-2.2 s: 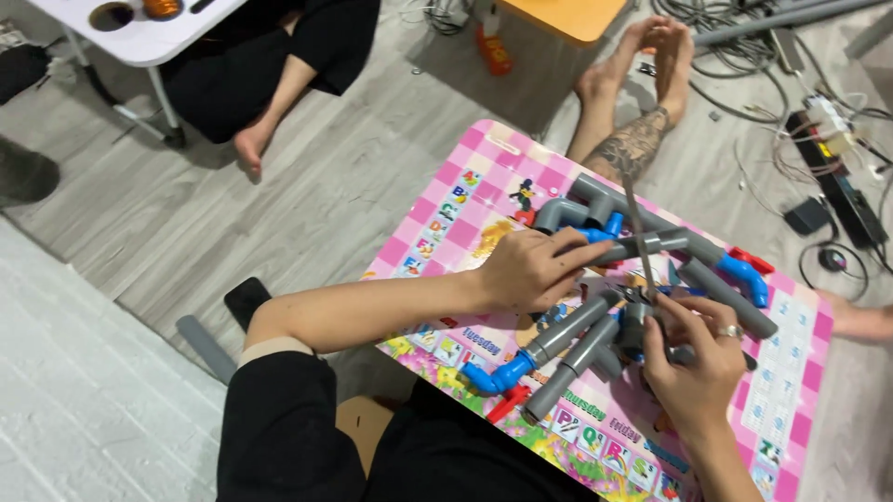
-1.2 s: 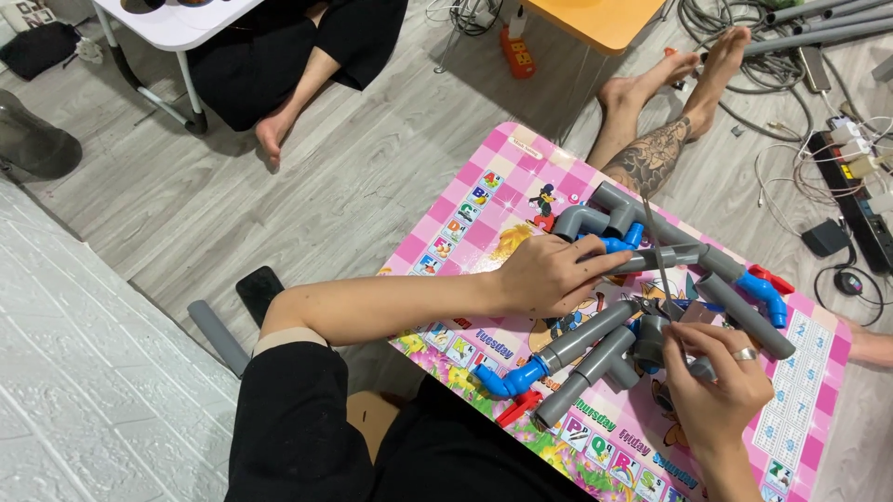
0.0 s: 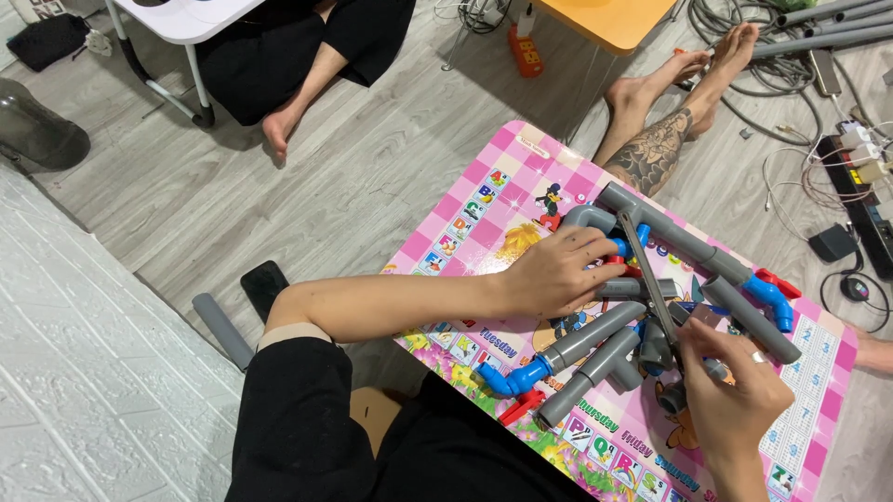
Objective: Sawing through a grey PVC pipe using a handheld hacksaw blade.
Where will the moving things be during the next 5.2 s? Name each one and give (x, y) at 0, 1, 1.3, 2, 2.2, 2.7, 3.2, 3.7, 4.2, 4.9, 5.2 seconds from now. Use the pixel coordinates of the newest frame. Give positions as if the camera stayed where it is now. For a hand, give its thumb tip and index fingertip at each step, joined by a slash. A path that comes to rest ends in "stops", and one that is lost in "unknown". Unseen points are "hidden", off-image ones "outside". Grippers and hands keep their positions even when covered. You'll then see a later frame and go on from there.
grey PVC pipe with angled cut end: (614, 289) (616, 289) (616, 289) (616, 289) (616, 289) (616, 289) (620, 284) (648, 247) (649, 233) (662, 246) (668, 260)
hacksaw blade: (649, 276) (650, 278) (659, 276) (665, 281) (666, 281) (659, 278) (654, 269) (666, 261) (670, 257) stops
left hand: (602, 286)/(622, 264) (622, 304)/(648, 290) outside outside outside outside (600, 296)/(607, 272) (610, 266)/(626, 236) (612, 256)/(630, 227) (615, 267)/(640, 236) (620, 281)/(643, 255)
right hand: (690, 335)/(700, 324) (688, 335)/(697, 352) (704, 340)/(701, 342) (704, 340)/(703, 347) (706, 339)/(705, 345) (696, 332)/(697, 338) (676, 326)/(686, 321) (692, 335)/(695, 315) (683, 328)/(691, 310) (689, 331)/(698, 313) (691, 330)/(699, 313)

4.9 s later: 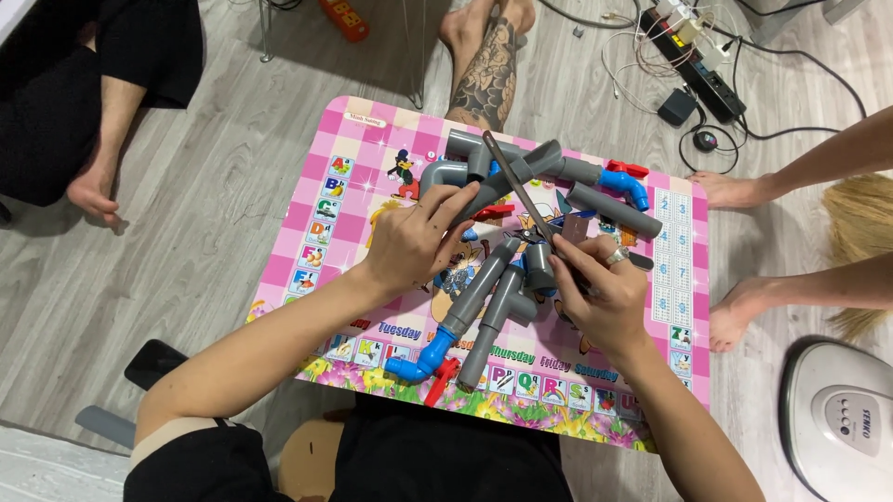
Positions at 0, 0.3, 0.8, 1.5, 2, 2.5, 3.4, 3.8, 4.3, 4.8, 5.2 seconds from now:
grey PVC pipe with angled cut end: (501, 183) (512, 194) (519, 205) (507, 191) (509, 189) (514, 199) (512, 187) (506, 190) (491, 196) (498, 200) (492, 195)
hacksaw blade: (519, 190) (520, 189) (523, 188) (518, 192) (521, 188) (519, 190) (522, 189) (518, 193) (500, 201) stops
left hand: (469, 219)/(478, 181) (478, 231)/(488, 198) (487, 242)/(496, 206) (477, 234)/(482, 197) (478, 229)/(486, 192) (482, 235)/(490, 198) (479, 229)/(482, 190) (471, 229)/(479, 188) (461, 241)/(466, 196) (469, 237)/(483, 180) (466, 237)/(489, 185)

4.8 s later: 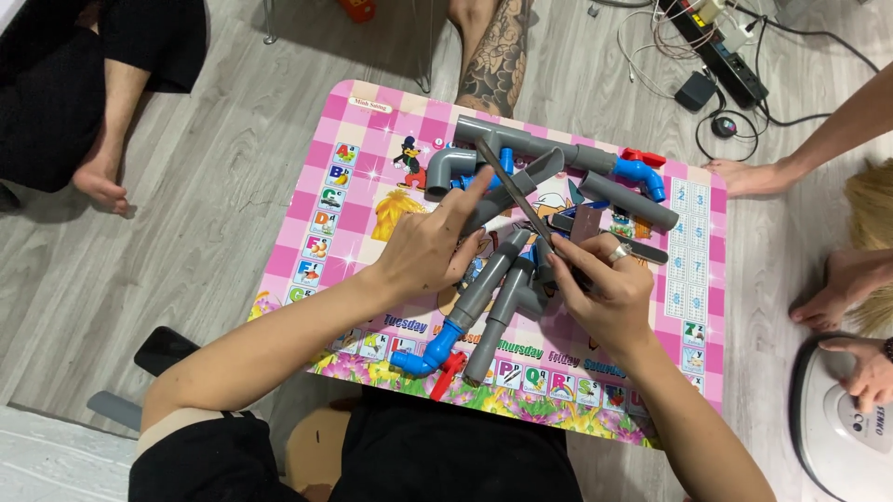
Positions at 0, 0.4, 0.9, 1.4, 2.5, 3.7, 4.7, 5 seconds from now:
grey PVC pipe with angled cut end: (508, 192) (501, 188) (480, 180) (482, 181) (487, 189) (486, 191) (491, 184) (495, 186)
left hand: (478, 230)/(493, 172) (474, 231)/(499, 177) (461, 215)/(468, 164) (461, 220)/(469, 164) (464, 226)/(468, 176) (462, 228)/(466, 176) (479, 221)/(475, 180) (478, 224)/(474, 196)
right hand: (556, 252)/(553, 238) (553, 252)/(554, 238) (543, 271)/(550, 248) (546, 269)/(552, 256) (562, 263)/(566, 253) (557, 266)/(562, 254) (553, 255)/(548, 243) (556, 257)/(548, 245)

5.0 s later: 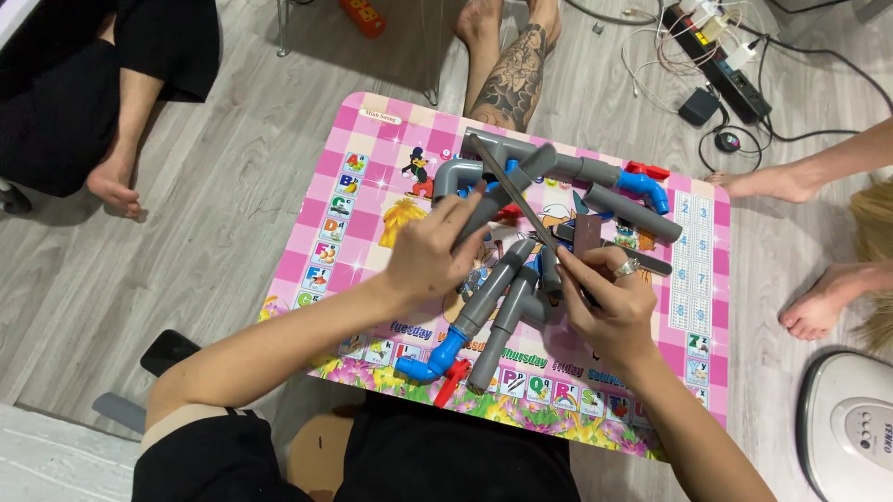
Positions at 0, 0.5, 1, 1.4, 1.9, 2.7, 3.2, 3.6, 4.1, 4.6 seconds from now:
grey PVC pipe with angled cut end: (504, 190) (520, 205) (529, 219) (515, 201) (521, 205) (530, 217) (530, 235) (520, 233) (503, 194) (499, 185)
left hand: (487, 228)/(483, 199) (497, 243)/(503, 214) (506, 258)/(506, 224) (494, 240)/(494, 214) (498, 242)/(499, 214) (502, 249)/(500, 220) (502, 263)/(503, 231) (494, 265)/(492, 231) (486, 237)/(481, 201) (476, 223)/(466, 168)

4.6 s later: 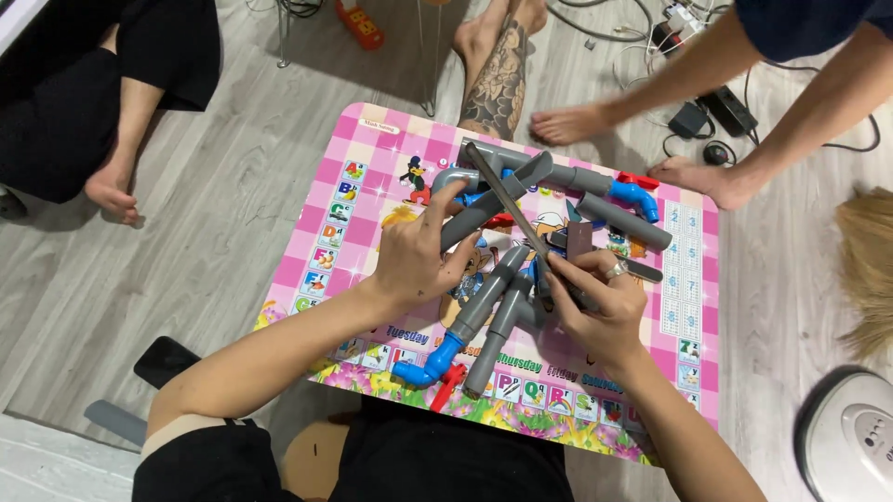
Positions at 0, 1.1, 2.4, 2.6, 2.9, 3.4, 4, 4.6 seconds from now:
grey PVC pipe with angled cut end: (497, 197) (483, 199) (484, 203) (485, 205) (481, 206) (486, 203) (488, 192) (504, 200)
left hand: (474, 233)/(465, 179) (473, 241)/(473, 174) (462, 243)/(467, 174) (463, 244)/(467, 175) (461, 244)/(465, 176) (470, 240)/(470, 174) (478, 223)/(465, 198) (491, 246)/(489, 215)

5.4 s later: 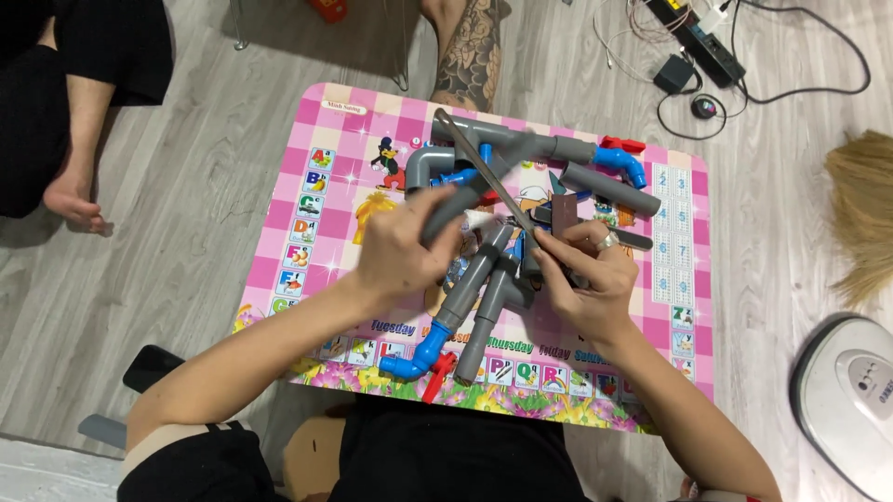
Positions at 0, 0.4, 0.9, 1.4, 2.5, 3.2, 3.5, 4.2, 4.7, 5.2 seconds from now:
grey PVC pipe with angled cut end: (479, 183) (474, 185) (475, 192) (475, 193) (472, 197) (469, 208) (472, 208) (480, 199) (491, 221) (475, 213)
hacksaw blade: (488, 174) (484, 179) (479, 183) (479, 184) (482, 191) (477, 198) (480, 192) (505, 159) (540, 175) (542, 133)
left hand: (461, 219)/(455, 190) (458, 219)/(449, 192) (460, 224)/(455, 195) (456, 226)/(454, 193) (454, 227)/(454, 197) (454, 236)/(453, 205) (456, 235)/(456, 205) (462, 228)/(464, 194) (446, 257)/(475, 168) (428, 241)/(462, 184)
right hand: (538, 244)/(536, 231) (532, 247)/(529, 235) (528, 247)/(525, 232) (528, 248)/(524, 232) (529, 249)/(524, 234) (526, 253)/(522, 240) (534, 248)/(528, 237) (556, 236)/(551, 222) (564, 233)/(562, 222) (578, 227)/(576, 214)

